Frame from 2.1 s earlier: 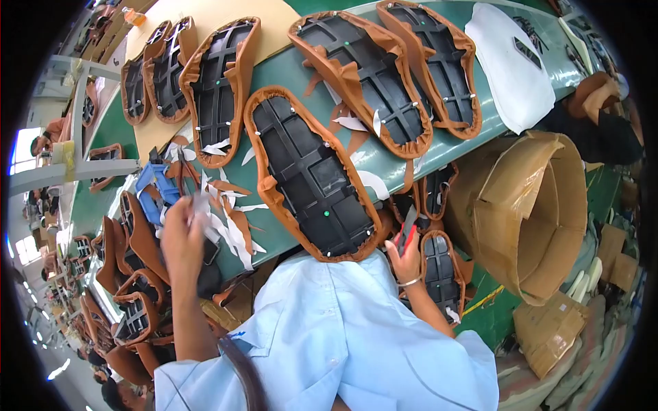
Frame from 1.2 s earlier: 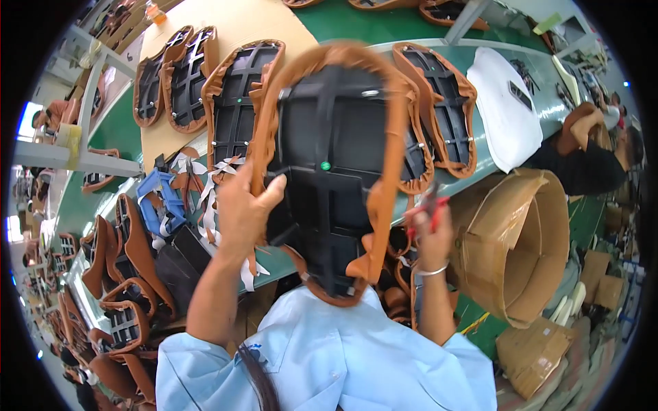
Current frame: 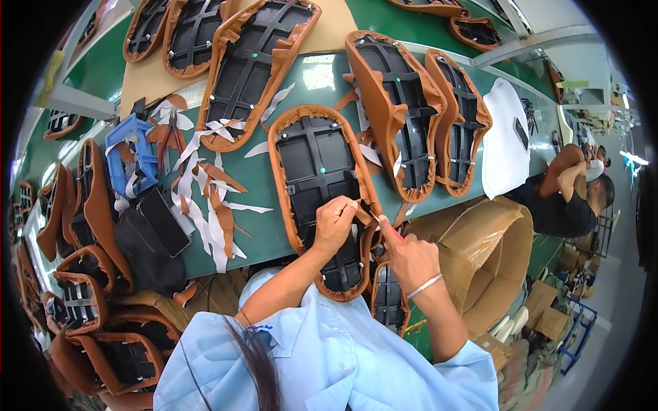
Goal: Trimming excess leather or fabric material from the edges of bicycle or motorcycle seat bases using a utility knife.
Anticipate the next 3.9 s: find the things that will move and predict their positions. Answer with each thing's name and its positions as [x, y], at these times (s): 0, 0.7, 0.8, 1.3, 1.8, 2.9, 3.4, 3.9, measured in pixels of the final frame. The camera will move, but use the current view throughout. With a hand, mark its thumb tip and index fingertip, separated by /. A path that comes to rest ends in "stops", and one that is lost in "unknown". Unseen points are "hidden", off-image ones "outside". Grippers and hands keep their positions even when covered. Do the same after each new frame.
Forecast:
red utility knife: [387, 227] [372, 219] [380, 228] [369, 250] [392, 238] [304, 91] [403, 175] [414, 204]
brown leather seat with black base: [321, 195] [336, 198] [347, 200] [350, 198] [341, 158] [60, 94] stops
brown leather seat with black base: [250, 68] [250, 68] [250, 68] [250, 68] [250, 68] [255, 53] [314, 12] [313, 179]
brown leather strip: [362, 213] [355, 207] [366, 213] [347, 266] hidden hidden hidden hidden
left hand: [353, 204]/[352, 211] [345, 197]/[343, 201] [360, 212]/[358, 211] [325, 255]/[327, 248] [298, 189]/[282, 165] [195, 53]/[200, 56] [232, 59]/[224, 41] [347, 167]/[364, 166]
right hand: [389, 245]/[383, 216] [385, 243]/[382, 216] [381, 241]/[384, 215] [371, 258]/[375, 237] [374, 255]/[380, 230] [279, 94]/[298, 90] [373, 162]/[392, 163] [398, 208]/[395, 207]

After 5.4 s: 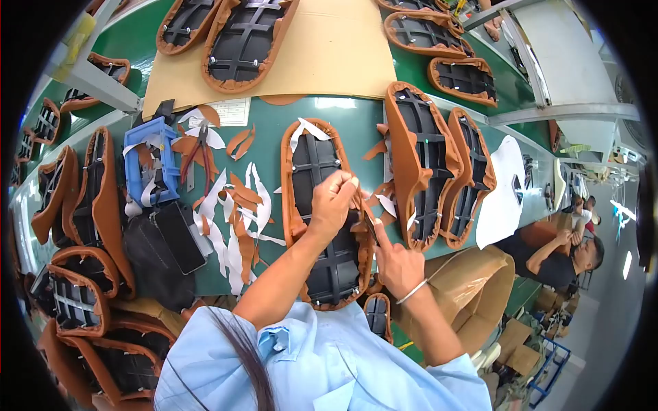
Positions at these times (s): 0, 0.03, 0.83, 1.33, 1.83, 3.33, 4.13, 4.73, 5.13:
red utility knife: [372, 223] [374, 225] [372, 271] [371, 270] [495, 278] [376, 229] [358, 268] [402, 284] [363, 283]
brown leather seat with black base: [325, 216] [327, 218] [319, 210] [310, 202] [409, 226] [322, 221] [304, 222] stops
brown leather strip: [359, 199] [362, 202] [374, 312] [261, 231] hidden hidden hidden hidden hidden
brown leather strip: hidden hidden hidden hidden hidden [358, 212] [384, 309] hidden hidden
left hand: [352, 181]/[357, 188] [359, 182]/[363, 190] [335, 363]/[326, 361] [260, 245]/[259, 219] [407, 217]/[401, 172] [352, 193]/[351, 194] [360, 314]/[357, 317] [285, 227]/[276, 226] [270, 241]/[264, 241]
right hand: [377, 249]/[381, 219] [377, 254]/[383, 222] [369, 278]/[371, 263] [352, 278]/[367, 263] [486, 272]/[492, 266] [379, 252]/[380, 224] [359, 277]/[359, 260] [396, 294]/[404, 283] [361, 285]/[373, 275]

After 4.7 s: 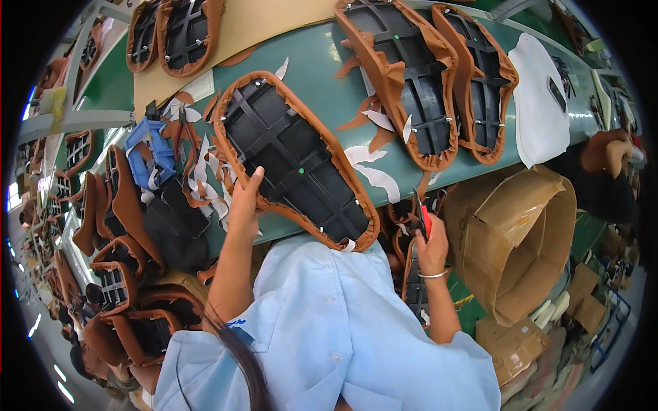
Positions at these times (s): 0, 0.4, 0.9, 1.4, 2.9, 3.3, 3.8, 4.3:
red utility knife: [425, 216] [371, 218] [426, 204] [401, 186] [399, 199] [404, 186] [262, 79] [272, 15]
brown leather seat with black base: [293, 162] [290, 166] [278, 162] [277, 160] [269, 160] [246, 164] [108, 69] [69, 114]
brown leather seat with black base: [188, 31] [188, 31] [188, 31] [188, 31] [188, 31] [188, 31] [188, 31] [206, 5]
left hand: [259, 169]/[260, 172] [255, 188]/[251, 189] [352, 182]/[349, 181] [371, 171]/[365, 170] [335, 238]/[343, 230] [249, 196]/[248, 193] [146, 81]/[147, 83] [155, 48]/[160, 47]
right hand: [419, 230]/[426, 214] [370, 220]/[380, 206] [415, 213]/[421, 205] [399, 197]/[406, 178] [381, 202]/[389, 201] [381, 198]/[396, 180] [245, 94]/[255, 78] [252, 27]/[264, 16]

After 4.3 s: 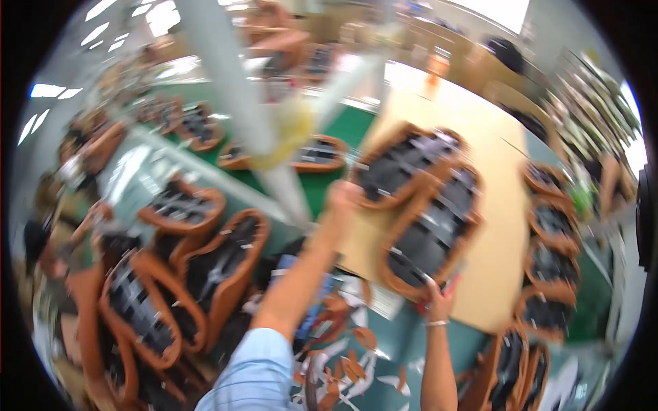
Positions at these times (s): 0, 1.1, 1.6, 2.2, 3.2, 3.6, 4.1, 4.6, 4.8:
red utility knife: [450, 286] outside [427, 408] outside outside outside outside outside outside
brown leather seat with black base: [432, 231] outside outside outside outside [381, 409] outside outside outside
brown leather strip: hidden hidden [407, 407] [411, 409] outside outside hidden hidden hidden
left hand: [352, 188]/[355, 192] [360, 408]/[352, 392] [409, 396]/[407, 398] [414, 393]/[415, 396] outside outside outside/[457, 408] outside/[403, 401] [418, 406]/[412, 405]
right hand: [432, 282]/[443, 273] outside outside/[441, 399] outside outside outside outside outside outside

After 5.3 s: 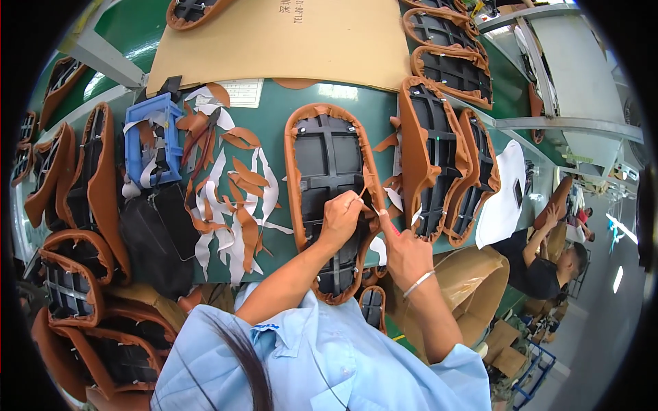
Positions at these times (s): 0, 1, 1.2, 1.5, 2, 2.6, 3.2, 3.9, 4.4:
red utility knife: [385, 219] [377, 247] [355, 258] [370, 258] [362, 132] [350, 186] [386, 171] [395, 239] [392, 243]
brown leather seat with black base: [333, 197] [340, 206] [319, 202] [329, 197] [241, 23] [125, 9] stops
brown leather seat with black base: [197, 8] [197, 8] [197, 8] [197, 8] [197, 8] outside [331, 149] [343, 198] [342, 196]
brown leather strip: [364, 200] [385, 282] [313, 269] hidden hidden hidden hidden hidden hidden
left hand: [360, 199]/[357, 205] [389, 276]/[390, 274] [294, 268]/[293, 271] [316, 230]/[291, 205] [220, 44]/[214, 47] [233, 23]/[224, 7] [365, 249]/[363, 231] [370, 216]/[369, 217] [369, 219]/[367, 217]
right hand: [392, 241]/[386, 211] [374, 258]/[383, 238] [357, 272]/[364, 250] [355, 272]/[370, 249] [345, 148]/[360, 127] [340, 196]/[347, 186] [368, 172]/[378, 169] [382, 244]/[386, 239] [386, 253]/[402, 232]

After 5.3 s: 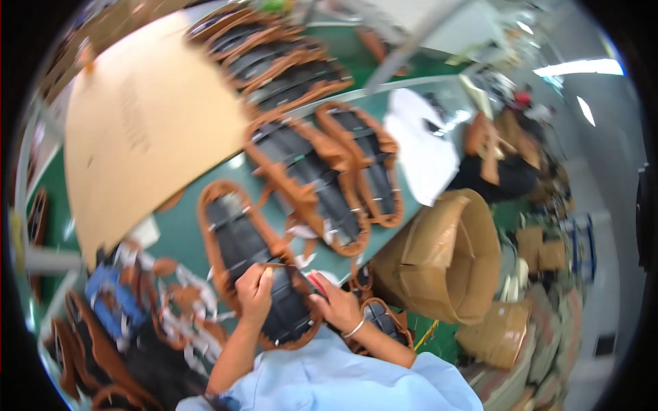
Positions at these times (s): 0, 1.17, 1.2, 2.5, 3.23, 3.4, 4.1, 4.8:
red utility knife: [314, 285] [319, 265] [318, 265] [292, 267] [323, 294] [307, 292] [336, 269] [345, 288]
brown leather seat with black base: [255, 265] [262, 286] [262, 286] [260, 282] [253, 294] [254, 293] [247, 275] [246, 277]
brown leather strip: hidden hidden hidden [285, 266] [311, 298] [295, 313] hidden hidden
left hand: [272, 274]/[273, 275] [230, 300]/[218, 292] [227, 297]/[215, 289] [276, 265]/[278, 267] [308, 303]/[306, 301] [293, 334]/[293, 332] [315, 304]/[317, 295] [316, 287]/[313, 288]
right hand: [312, 299]/[317, 271] [314, 275]/[317, 259] [315, 275]/[317, 259] [314, 275]/[294, 259] [320, 299]/[314, 282] [317, 302]/[310, 285] [328, 285]/[336, 265] [348, 294]/[354, 273]

